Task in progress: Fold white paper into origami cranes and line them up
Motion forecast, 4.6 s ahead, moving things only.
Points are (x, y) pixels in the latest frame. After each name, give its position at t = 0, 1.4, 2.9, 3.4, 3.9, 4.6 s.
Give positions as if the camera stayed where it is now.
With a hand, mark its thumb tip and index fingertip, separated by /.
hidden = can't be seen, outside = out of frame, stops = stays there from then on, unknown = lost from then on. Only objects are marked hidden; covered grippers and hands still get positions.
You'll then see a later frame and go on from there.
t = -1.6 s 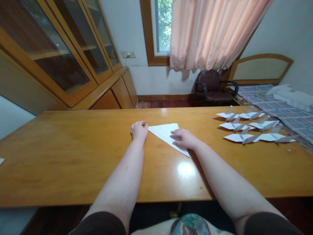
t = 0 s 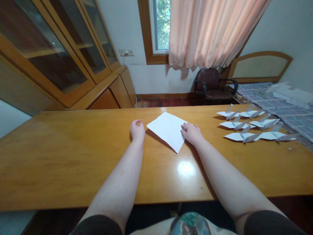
white square origami paper: (169, 130) (171, 130) (169, 135) (169, 135) (166, 124) (164, 131)
left hand: (141, 124)/(141, 120) (162, 141)/(157, 127) (155, 133)/(155, 131) (154, 131)/(155, 128) (167, 137)/(166, 131) (163, 134)/(167, 129)
right hand: (182, 130)/(181, 128) (189, 125)/(191, 122) (181, 131)/(183, 125) (182, 130)/(184, 128) (176, 132)/(179, 135) (171, 140)/(169, 135)

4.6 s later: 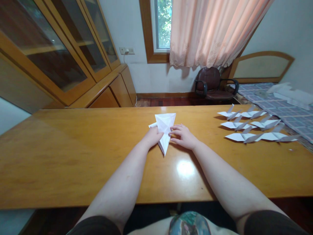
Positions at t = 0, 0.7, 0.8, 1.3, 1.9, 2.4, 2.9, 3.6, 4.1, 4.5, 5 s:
white square origami paper: (164, 131) (169, 135) (169, 134) (171, 133) (172, 133) (173, 133) (172, 133) (170, 131) stops
left hand: (164, 134)/(167, 128) (165, 141)/(161, 121) (163, 139)/(158, 119) (170, 144)/(167, 132) (175, 144)/(170, 131) (175, 144)/(170, 131) (175, 143)/(169, 131) (172, 139)/(167, 127) stops
right hand: (171, 140)/(169, 135) (179, 127)/(184, 124) (180, 128)/(185, 127) (181, 129)/(184, 128) (180, 129)/(182, 131) (180, 129)/(181, 130) (180, 129)/(183, 130) (176, 134)/(181, 127) (177, 138)/(184, 126) (187, 133)/(195, 126) (172, 136)/(171, 126)

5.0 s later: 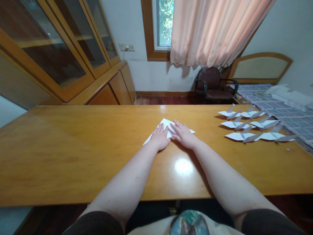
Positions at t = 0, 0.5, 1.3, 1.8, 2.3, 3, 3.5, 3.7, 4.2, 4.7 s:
left hand: (172, 137)/(167, 126) (171, 138)/(167, 127) (166, 157)/(159, 139) (156, 159)/(146, 143) (150, 156)/(139, 144) (168, 136)/(166, 126) unknown

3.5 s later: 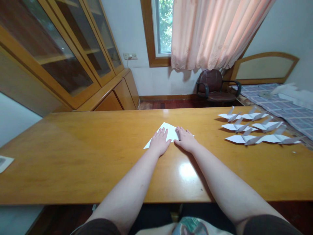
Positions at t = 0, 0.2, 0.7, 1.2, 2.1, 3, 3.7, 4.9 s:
right hand: (175, 141)/(176, 129) (179, 140)/(180, 131) (192, 136)/(190, 130) (197, 127)/(197, 121) (170, 140)/(168, 132) stops

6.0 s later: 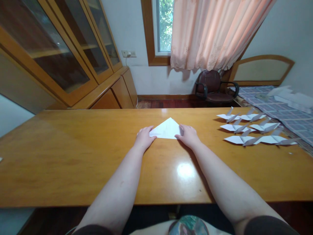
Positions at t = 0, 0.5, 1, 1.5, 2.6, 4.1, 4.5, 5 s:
white square origami paper: (169, 129) (170, 126) (166, 127) (166, 135) (168, 129) (177, 134) (177, 133) (176, 130)
left hand: (155, 136)/(153, 127) (155, 134)/(155, 129) (153, 129)/(153, 123) (154, 136)/(153, 127) (155, 132)/(149, 124) (176, 160)/(171, 144) (177, 149)/(172, 139) (177, 147)/(172, 136)
right hand: (176, 135)/(179, 126) (183, 129)/(181, 129) (174, 138)/(172, 137) (172, 144)/(171, 132) (170, 144)/(167, 134) (174, 137)/(170, 136) (178, 128)/(177, 131) (177, 140)/(173, 136)

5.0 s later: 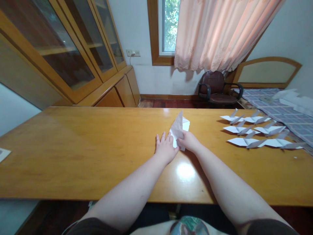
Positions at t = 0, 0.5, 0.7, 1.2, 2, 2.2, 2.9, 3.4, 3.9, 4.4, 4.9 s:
left hand: (179, 147)/(174, 136) (174, 143)/(173, 132) (174, 143)/(174, 136) (169, 143)/(170, 134) (169, 142)/(168, 132) (169, 142)/(169, 131) (169, 142)/(168, 131) (170, 143)/(171, 132) (172, 142)/(171, 136) (175, 146)/(170, 131) (176, 146)/(167, 130)

